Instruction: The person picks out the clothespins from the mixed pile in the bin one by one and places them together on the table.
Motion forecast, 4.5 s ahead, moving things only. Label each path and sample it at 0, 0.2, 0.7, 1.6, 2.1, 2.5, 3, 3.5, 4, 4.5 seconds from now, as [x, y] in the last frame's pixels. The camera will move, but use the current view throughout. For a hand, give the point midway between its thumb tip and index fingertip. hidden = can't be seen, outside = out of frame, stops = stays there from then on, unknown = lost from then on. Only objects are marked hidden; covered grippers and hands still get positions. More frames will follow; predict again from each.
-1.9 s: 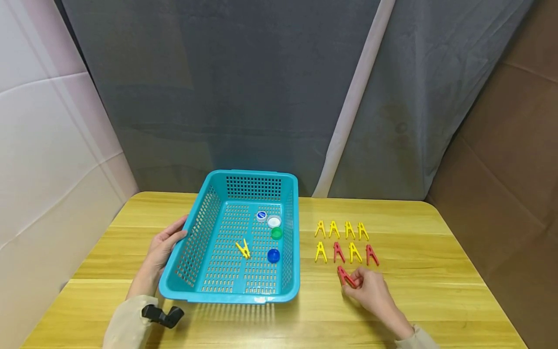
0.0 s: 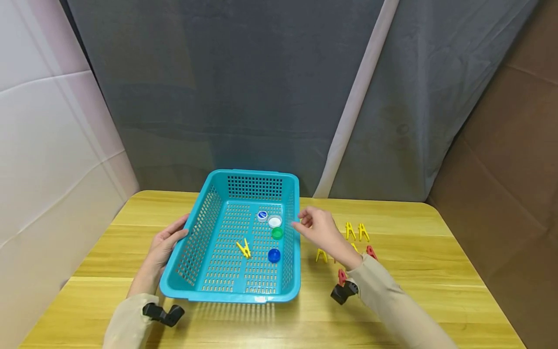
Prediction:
yellow clothespin: [245, 249] [245, 249] [245, 249] [245, 249] [245, 249] [242, 249] [244, 245] [241, 243] [239, 226] [248, 204]
right hand: [284, 221] [268, 217] [235, 217] [232, 237] [233, 242] [232, 244] [239, 239] [238, 242] [236, 227] [241, 210]

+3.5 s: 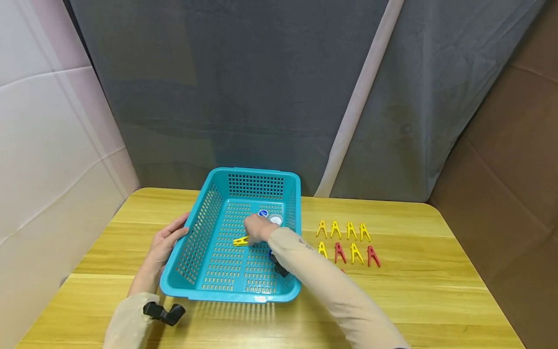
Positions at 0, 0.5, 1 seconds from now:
yellow clothespin: [242, 241] [239, 224] [249, 203]
right hand: [239, 241] [237, 226] [241, 209]

